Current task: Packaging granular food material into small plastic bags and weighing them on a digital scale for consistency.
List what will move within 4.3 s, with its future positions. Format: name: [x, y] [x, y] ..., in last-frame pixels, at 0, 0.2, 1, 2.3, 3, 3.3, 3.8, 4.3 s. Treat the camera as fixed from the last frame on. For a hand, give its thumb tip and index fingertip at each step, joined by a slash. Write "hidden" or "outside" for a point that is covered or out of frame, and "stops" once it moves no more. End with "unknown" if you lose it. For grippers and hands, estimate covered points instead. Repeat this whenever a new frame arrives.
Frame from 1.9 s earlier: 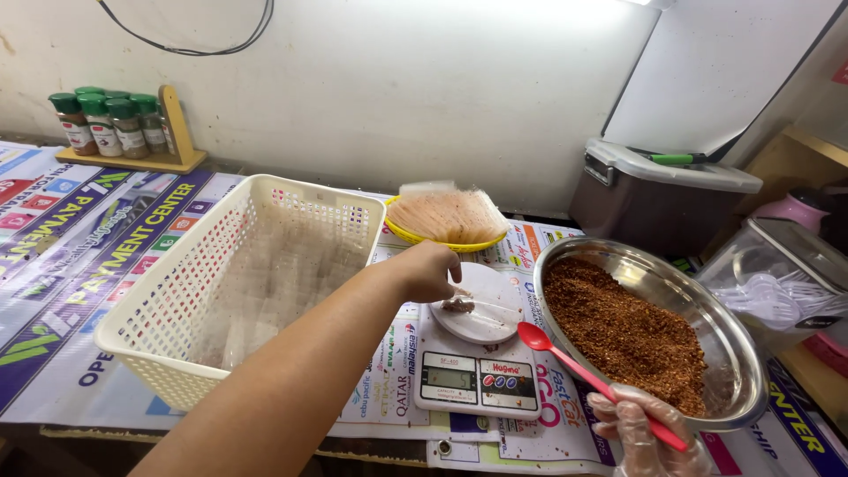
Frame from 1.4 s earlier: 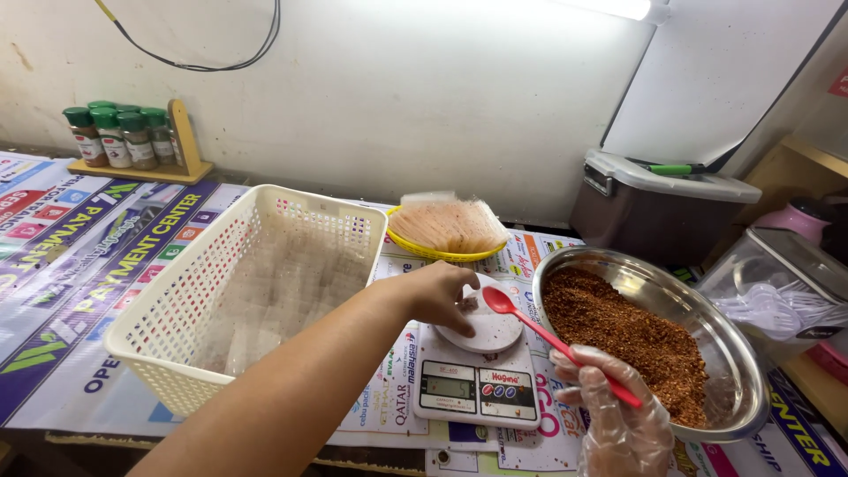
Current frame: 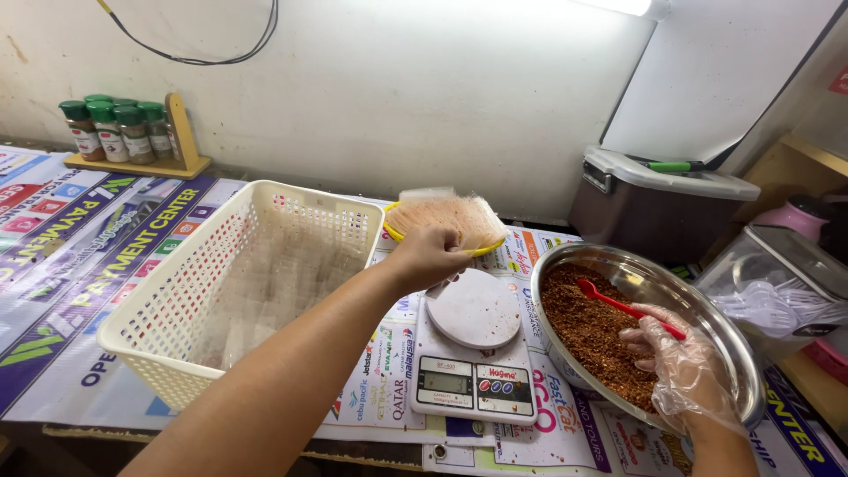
small clear plastic bag: [444, 282] [445, 282] [459, 291] hidden hidden hidden hidden hidden
left hand: [465, 260]/[452, 264] [467, 262]/[453, 265] [459, 288]/[465, 264] [180, 333]/[185, 343] [435, 218]/[445, 223] [423, 227]/[429, 226] [408, 193]/[420, 191] [476, 253]/[482, 246]

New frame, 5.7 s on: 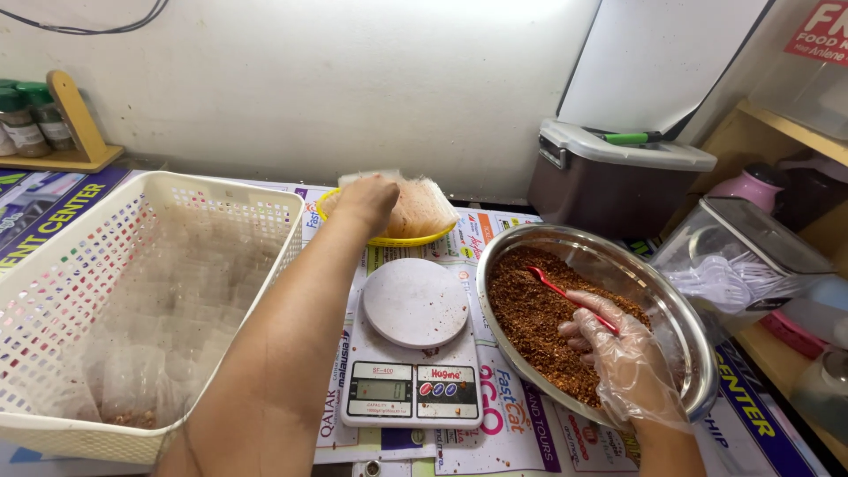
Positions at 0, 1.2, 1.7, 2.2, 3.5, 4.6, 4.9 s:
red plastic spoon: [571, 298] [625, 324] [577, 333] [513, 328] [591, 308] [511, 299] [486, 303]
small clear plastic bag: hidden [428, 286] [443, 286] [439, 315] [428, 289] [432, 297] [424, 300]
left hand: [373, 200]/[384, 207] [415, 280]/[416, 274] [420, 289]/[418, 288] [427, 337]/[458, 290] [417, 323]/[426, 279] [404, 338]/[421, 292] [405, 328]/[431, 273]
right hand: [583, 313]/[567, 295] [654, 336]/[645, 327] [638, 338]/[612, 330] [562, 328]/[541, 324] [648, 315]/[631, 312] [581, 306]/[546, 297] [518, 320]/[506, 297]

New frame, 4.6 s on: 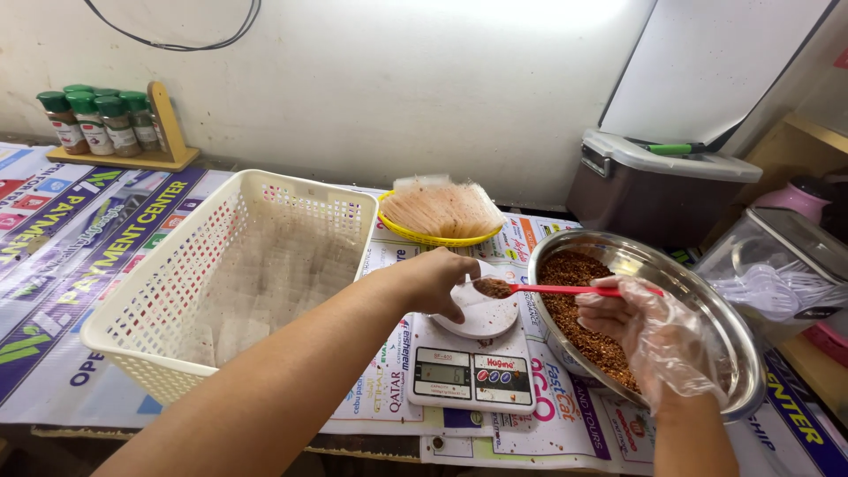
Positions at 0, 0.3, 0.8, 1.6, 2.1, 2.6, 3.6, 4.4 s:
red plastic spoon: [566, 289] [545, 290] [644, 331] [634, 340] [552, 310] [614, 295] [670, 313] [528, 317]
left hand: [459, 324]/[473, 284] [460, 315]/[483, 267] [443, 279]/[464, 267] [447, 285]/[468, 271] [460, 296]/[472, 272] [468, 311]/[471, 282] [464, 320]/[471, 288] [452, 318]/[472, 292]
right hand: [635, 296]/[598, 288] [577, 305]/[565, 285] [680, 341]/[683, 329] [675, 361]/[673, 347] [584, 329]/[573, 316] [660, 317]/[649, 301] [728, 321]/[701, 320] [550, 341]/[535, 320]

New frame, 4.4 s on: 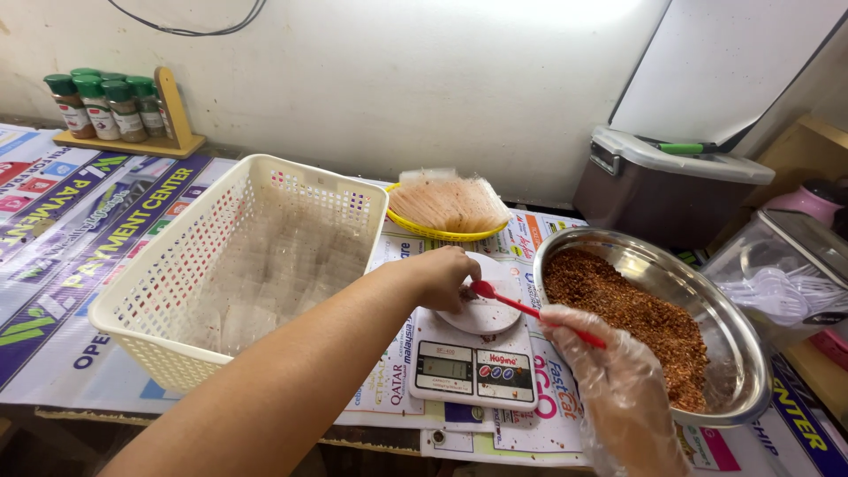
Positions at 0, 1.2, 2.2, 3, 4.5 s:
red plastic spoon: [534, 313] [588, 362] [639, 298] [631, 304] [635, 308]
small clear plastic bag: [481, 291] [479, 290] [476, 283] [470, 278] [435, 186]
left hand: [456, 313]/[476, 287] [449, 288]/[471, 276] [476, 261]/[482, 277] [472, 254]/[468, 257] [425, 161]/[434, 166]
right hand: [556, 338]/[541, 316] [608, 381]/[599, 369] [656, 310]/[653, 298] [648, 325]/[638, 311] [653, 329]/[643, 316]

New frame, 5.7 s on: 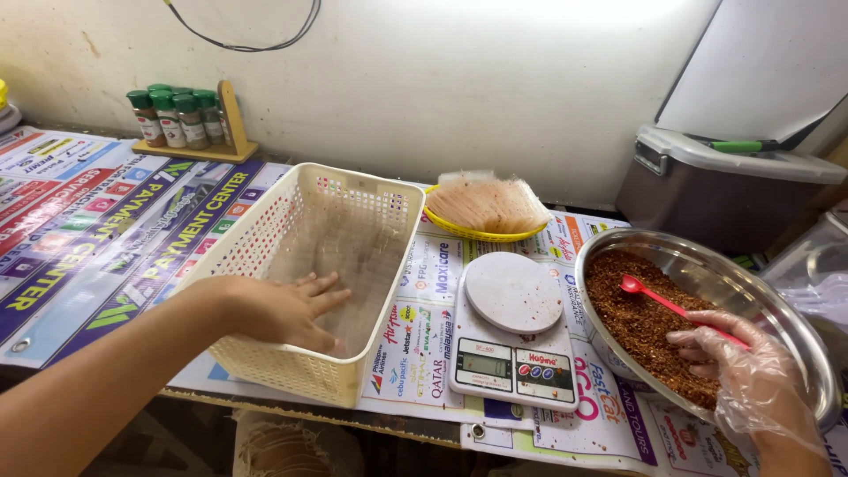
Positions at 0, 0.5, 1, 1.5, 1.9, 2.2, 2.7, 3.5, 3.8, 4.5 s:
red plastic spoon: [680, 310] [681, 309] [681, 305] [683, 306] [747, 323] [750, 331] [710, 325] [624, 320] [647, 321] [655, 322]
small clear plastic bag: hidden hidden hidden [529, 236] [535, 266] [540, 263] [545, 269] [552, 310] [544, 307] [526, 272]
left hand: [343, 350]/[350, 288] [440, 189]/[444, 202] [465, 210]/[468, 205] [531, 237]/[529, 202] [525, 261]/[528, 261] [527, 258]/[532, 257] [532, 267]/[532, 264] [535, 329]/[560, 287] [530, 332]/[551, 297] [512, 295]/[518, 263]
right hand: [697, 330]/[689, 322] [698, 330]/[687, 316] [698, 325]/[684, 314] [702, 325]/[692, 315] [766, 337]/[766, 320] [811, 359]/[789, 341] [794, 347]/[770, 346] [682, 325]/[660, 316] [709, 331]/[693, 319] [676, 330]/[671, 318]

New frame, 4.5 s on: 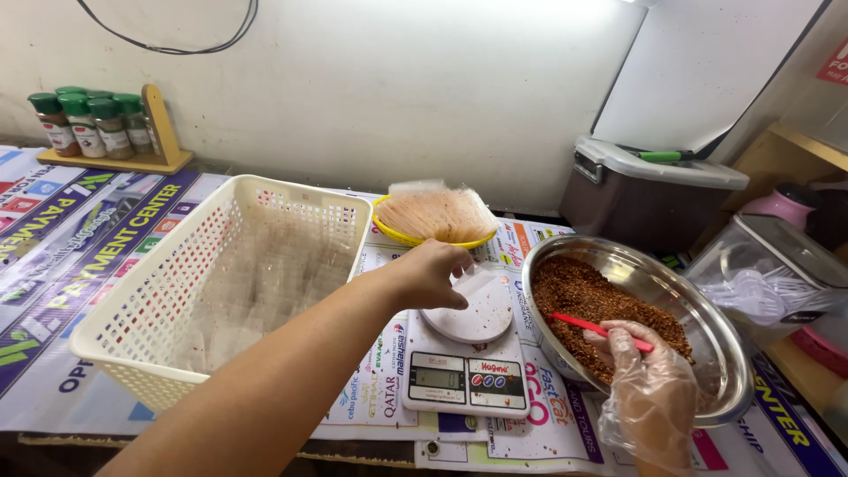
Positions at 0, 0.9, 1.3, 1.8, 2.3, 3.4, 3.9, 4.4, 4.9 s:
red plastic spoon: [596, 329] [627, 325] [661, 328] [611, 320] [571, 326] [647, 329] [617, 330] [615, 319] [647, 309]
small clear plastic bag: [476, 284] [474, 269] [472, 278] [482, 285] [486, 301] [482, 306] [480, 294] [475, 295] [479, 288]
left hand: [463, 307]/[468, 275] [448, 273]/[467, 280] [452, 283]/[460, 276] [452, 295]/[469, 283] [466, 308]/[486, 298] [465, 334]/[480, 295] [468, 326]/[478, 288] [454, 334]/[466, 291] [465, 325]/[462, 289]
right hand: [615, 335]/[610, 323] [655, 342]/[642, 328] [693, 347]/[690, 333] [658, 349]/[644, 323] [620, 348]/[604, 327] [717, 358]/[685, 335] [636, 341]/[627, 326] [644, 322]/[630, 316] [699, 318]/[673, 315]

